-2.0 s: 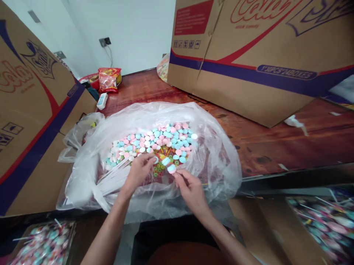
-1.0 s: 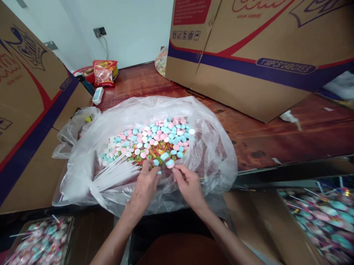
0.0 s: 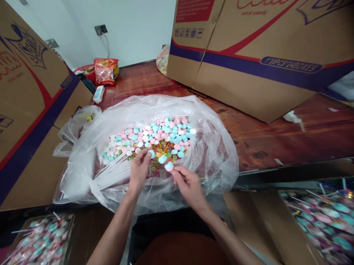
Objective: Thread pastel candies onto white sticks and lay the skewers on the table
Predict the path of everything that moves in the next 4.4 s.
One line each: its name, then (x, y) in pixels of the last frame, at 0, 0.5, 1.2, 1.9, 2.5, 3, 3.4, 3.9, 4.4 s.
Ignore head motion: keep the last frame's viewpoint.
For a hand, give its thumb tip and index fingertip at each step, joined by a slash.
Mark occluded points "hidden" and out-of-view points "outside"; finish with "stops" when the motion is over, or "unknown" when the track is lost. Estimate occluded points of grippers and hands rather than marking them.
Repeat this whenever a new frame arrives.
blue candy skewer: (168, 166) (164, 168) (162, 168) (157, 167) (164, 170) (184, 162) (249, 150) (253, 151) (253, 151)
left hand: (151, 152)/(151, 149) (151, 155)/(151, 149) (153, 160)/(154, 153) (151, 160)/(155, 155) (155, 162)/(156, 154) (157, 160)/(157, 151) (112, 155)/(115, 151) (108, 157)/(111, 153) (119, 150)/(121, 146)
right hand: (172, 171)/(170, 176) (170, 172)/(167, 177) (167, 173)/(167, 181) (161, 171)/(159, 177) (171, 176)/(167, 179) (199, 171)/(196, 171) (254, 154)/(254, 155) (117, 163)/(115, 163) (131, 171)/(129, 176)

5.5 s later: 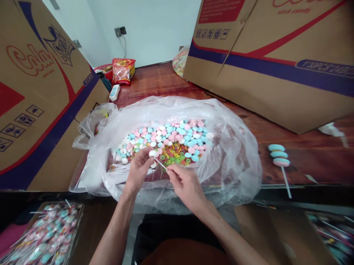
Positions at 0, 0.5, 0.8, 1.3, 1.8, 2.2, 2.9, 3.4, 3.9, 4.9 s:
pink candy skewer: (161, 164) (165, 167) (166, 166) (184, 165) (183, 165) (182, 166) (177, 167) (177, 172) (178, 167) (176, 167)
pink and white candy: (153, 153) (160, 159) (165, 164) hidden hidden hidden hidden hidden hidden hidden
left hand: (155, 157)/(153, 150) (160, 163)/(161, 155) (163, 169)/(169, 161) (167, 155)/(172, 156) (169, 157)/(175, 157) (170, 161)/(174, 158) (171, 161)/(170, 159) (175, 166)/(167, 165) (153, 155)/(156, 150) (151, 154)/(152, 149)
right hand: (170, 170)/(166, 177) (171, 173)/(164, 174) (170, 171)/(165, 175) (190, 170)/(188, 176) (189, 171)/(186, 178) (188, 173)/(184, 178) (184, 173)/(180, 179) (182, 174)/(179, 182) stops

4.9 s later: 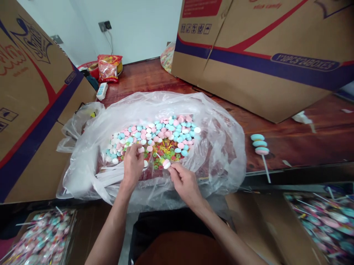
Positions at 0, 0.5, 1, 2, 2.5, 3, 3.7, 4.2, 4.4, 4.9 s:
pink candy skewer: (166, 163) (162, 168) (162, 168) (159, 167) (175, 161) (175, 160) (167, 164) stops
pink and white candy: (141, 149) (147, 155) (148, 154) (155, 160) hidden hidden hidden hidden hidden hidden
left hand: (141, 153)/(143, 147) (152, 157)/(149, 153) (151, 157)/(149, 150) (153, 164)/(158, 157) (152, 155)/(157, 151) (157, 155)/(162, 154) (157, 154)/(156, 149) (155, 158)/(159, 153) (156, 157)/(156, 150) (155, 158)/(155, 152)
right hand: (170, 169)/(171, 176) (166, 172)/(167, 181) (166, 172)/(167, 180) (163, 171)/(162, 179) (178, 166)/(179, 176) (179, 166)/(179, 175) (174, 171)/(169, 173) stops

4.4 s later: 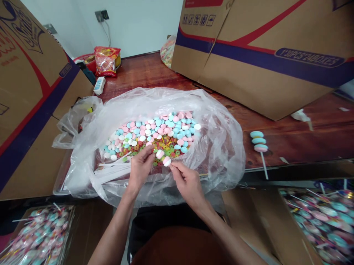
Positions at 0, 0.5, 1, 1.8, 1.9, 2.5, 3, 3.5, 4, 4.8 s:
pink candy skewer: (165, 160) (165, 161) (162, 164) (171, 155) (170, 155) (165, 160) (164, 161) (161, 162) (160, 161) (179, 167)
pink and white candy: hidden hidden hidden hidden hidden (150, 145) (151, 146) (154, 149) (157, 152) (170, 155)
left hand: (155, 154)/(156, 147) (154, 155)/(154, 148) (153, 152)/(153, 152) (152, 140)/(149, 136) (151, 141)/(150, 137) (152, 145)/(153, 142) (151, 147)/(151, 142) (152, 152)/(155, 146) (154, 153)/(157, 147) (170, 157)/(171, 151)
right hand: (172, 166)/(168, 169) (171, 167)/(168, 171) (169, 170)/(166, 176) (175, 161)/(173, 167) (174, 162)/(173, 167) (171, 164)/(169, 171) (170, 166)/(168, 172) (166, 167)/(165, 175) (163, 166)/(163, 173) (185, 172)/(180, 177)

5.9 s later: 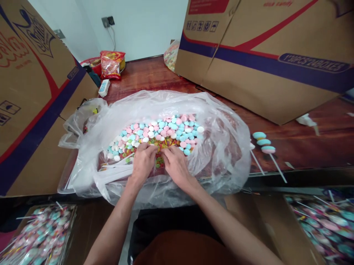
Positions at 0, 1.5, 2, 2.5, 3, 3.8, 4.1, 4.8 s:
white stick: hidden hidden hidden hidden (128, 157) (170, 156) (164, 156) (174, 147)
pink and white candy: hidden hidden hidden hidden hidden hidden (150, 144) (161, 149)
left hand: (154, 150)/(159, 149) (158, 151)/(160, 151) (77, 126)/(79, 124) (82, 125)/(84, 120) (121, 155)/(123, 151) (153, 148)/(154, 146) (149, 144)/(151, 143) (160, 148)/(161, 148)
right hand: (164, 154)/(160, 154) (162, 155)/(161, 154) (166, 165)/(164, 162) (174, 163)/(169, 161) (131, 167)/(130, 168) (183, 167)/(176, 161) (174, 166)/(170, 163) (176, 158)/(171, 161)

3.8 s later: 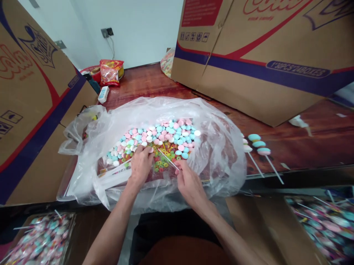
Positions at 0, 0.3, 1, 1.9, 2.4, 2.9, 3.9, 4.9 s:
white stick: (169, 160) (163, 160) (172, 150) (172, 152) (167, 154) (160, 169) (160, 169) (165, 158)
pink and white candy: hidden (148, 149) (159, 153) (163, 161) (163, 164) (152, 158) (152, 158) (168, 163)
left hand: (151, 152)/(153, 150) (148, 149)/(150, 147) (158, 153)/(159, 152) (165, 164)/(165, 165) (165, 163)/(165, 159) (152, 157)/(153, 153) (152, 161)/(151, 154) (165, 165)/(168, 160)
right hand: (181, 171)/(174, 164) (173, 169)/(169, 167) (174, 161)/(169, 165) (173, 162)/(167, 161) (169, 164)/(164, 165) (168, 177)/(159, 168) (167, 177)/(159, 173) (169, 167)/(166, 174)

